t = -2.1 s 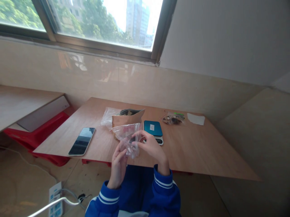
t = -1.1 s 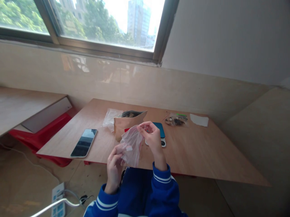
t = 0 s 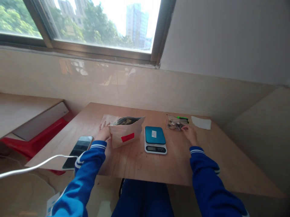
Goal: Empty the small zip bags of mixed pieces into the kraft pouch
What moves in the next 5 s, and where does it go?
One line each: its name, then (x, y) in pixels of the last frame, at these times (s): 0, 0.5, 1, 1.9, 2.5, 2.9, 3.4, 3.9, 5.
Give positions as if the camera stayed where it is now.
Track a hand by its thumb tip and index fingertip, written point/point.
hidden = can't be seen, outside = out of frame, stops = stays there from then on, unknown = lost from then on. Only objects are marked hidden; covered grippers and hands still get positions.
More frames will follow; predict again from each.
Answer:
small clear zip bag: (178, 124) (182, 126) (163, 158) (133, 159) (150, 169) (138, 162) (133, 161) (128, 156) (121, 149)
bunch of dark dried pieces: hidden hidden hidden hidden hidden hidden hidden (137, 153) (128, 120)
left hand: (114, 127)/(115, 123) (103, 119)/(104, 118) (154, 163)/(155, 158) (143, 163)/(142, 169) (132, 165)/(137, 158) (131, 164)/(137, 157) (124, 160)/(129, 154) (120, 158)/(126, 151) (115, 154)/(120, 147)
right hand: (182, 129)/(181, 128) (186, 124)/(186, 125) (171, 149)/(165, 147) (142, 166)/(137, 165) (169, 153)/(163, 153) (150, 159)/(147, 154) (136, 165)/(133, 153) (138, 156)/(137, 146) (133, 125)/(124, 122)

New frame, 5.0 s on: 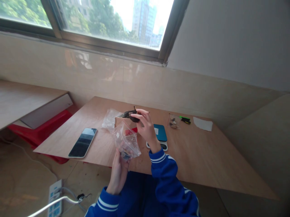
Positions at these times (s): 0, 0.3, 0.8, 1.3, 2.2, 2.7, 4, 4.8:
small clear zip bag: (126, 142) (127, 143) (126, 142) (128, 141) (123, 144) (117, 142) (110, 116) (115, 119)
bunch of tan and dark dried pieces: (126, 156) (125, 156) (125, 156) (126, 154) (148, 125) (136, 117) hidden hidden
left hand: (119, 147)/(124, 141) (118, 147)/(123, 141) (119, 147)/(123, 141) (120, 154)/(123, 141) (117, 152)/(116, 141) (112, 152)/(110, 141) (101, 122)/(96, 114) (117, 124)/(117, 119)
right hand: (138, 120)/(131, 116) (141, 114)/(138, 111) (138, 116)/(132, 114) (142, 125)/(131, 126) (145, 133)/(144, 118) (141, 117)/(132, 110) (167, 121)/(168, 119) (178, 123)/(177, 123)

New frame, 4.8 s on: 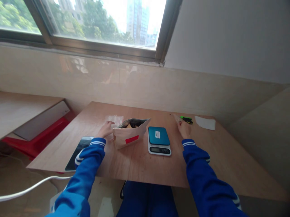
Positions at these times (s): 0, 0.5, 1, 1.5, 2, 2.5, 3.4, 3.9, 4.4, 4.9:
small clear zip bag: (179, 122) (179, 144) (143, 168) (141, 172) (158, 170) (144, 175) (138, 171) (134, 169) (131, 166) (128, 163)
pale dried slices: hidden hidden hidden hidden hidden hidden (140, 170) (148, 135) (135, 123) hidden
left hand: (117, 129)/(116, 124) (110, 148)/(117, 149) (145, 165)/(143, 174) (145, 170)/(146, 180) (139, 185)/(145, 202) (133, 168)/(136, 157) (134, 170)/(138, 167) unknown
right hand: (179, 123)/(179, 124) (187, 139)/(183, 141) (146, 172)/(145, 177) (150, 167)/(151, 173) (177, 161)/(179, 162) (161, 169)/(161, 163) (138, 171)/(138, 164) (150, 138)/(150, 132) (135, 126)/(132, 127) (140, 131)/(132, 132)

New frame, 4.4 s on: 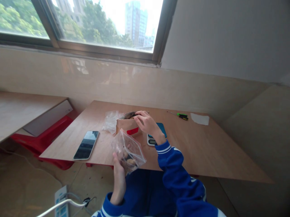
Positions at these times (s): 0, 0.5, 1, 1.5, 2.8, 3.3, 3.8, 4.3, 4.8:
small clear zip bag: (133, 151) (130, 149) (133, 147) (134, 146) (128, 145) (129, 144) (129, 143) (127, 141) (124, 141)
bunch of tan dried slices: hidden hidden hidden hidden (128, 154) (133, 153) (131, 151) (139, 128) (133, 117)
right hand: (136, 118)/(133, 120) (140, 121)/(133, 121) (140, 147)/(130, 141) (138, 151)/(133, 149) (137, 119)/(131, 121) (132, 144)/(132, 142) (133, 155)/(128, 147) (140, 132)/(142, 125) (137, 118)/(134, 117)

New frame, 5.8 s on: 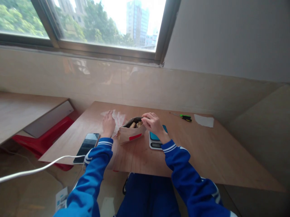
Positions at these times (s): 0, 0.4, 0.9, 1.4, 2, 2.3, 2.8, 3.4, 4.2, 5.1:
kraft paper pouch with red label: (131, 131) (132, 131) (134, 117) (134, 126) (133, 126) (133, 126) (133, 126) (133, 126) (133, 127) (131, 123)
left hand: (113, 119)/(112, 112) (120, 126)/(118, 119) (96, 128)/(91, 126) (98, 142)/(84, 141) (97, 142)/(80, 137) (107, 139)/(105, 137) (117, 145)/(119, 144) (117, 144)/(120, 145) (117, 145)/(120, 145) (116, 139)/(116, 135)
right hand: (142, 119)/(142, 124) (145, 120)/(145, 126) (142, 96)/(142, 103) (139, 113)/(140, 112) (153, 107)/(151, 110) (186, 139)/(181, 142) (188, 146)/(184, 149) (185, 146)/(181, 149) (139, 116)/(142, 114) (138, 115)/(138, 115)

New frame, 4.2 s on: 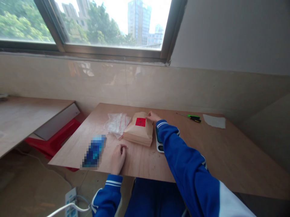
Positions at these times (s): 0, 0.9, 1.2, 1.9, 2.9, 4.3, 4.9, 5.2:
kraft paper pouch with red label: (139, 128) (138, 126) (141, 134) (135, 138) (136, 135) (131, 137) (135, 135) (135, 134)
left hand: (123, 148)/(126, 148) (123, 143)/(123, 139) (138, 133)/(138, 124) (143, 144)/(136, 137) (140, 140)/(123, 129) stops
right hand: (145, 117)/(148, 115) (146, 118)/(146, 118) (149, 130)/(148, 130) unknown

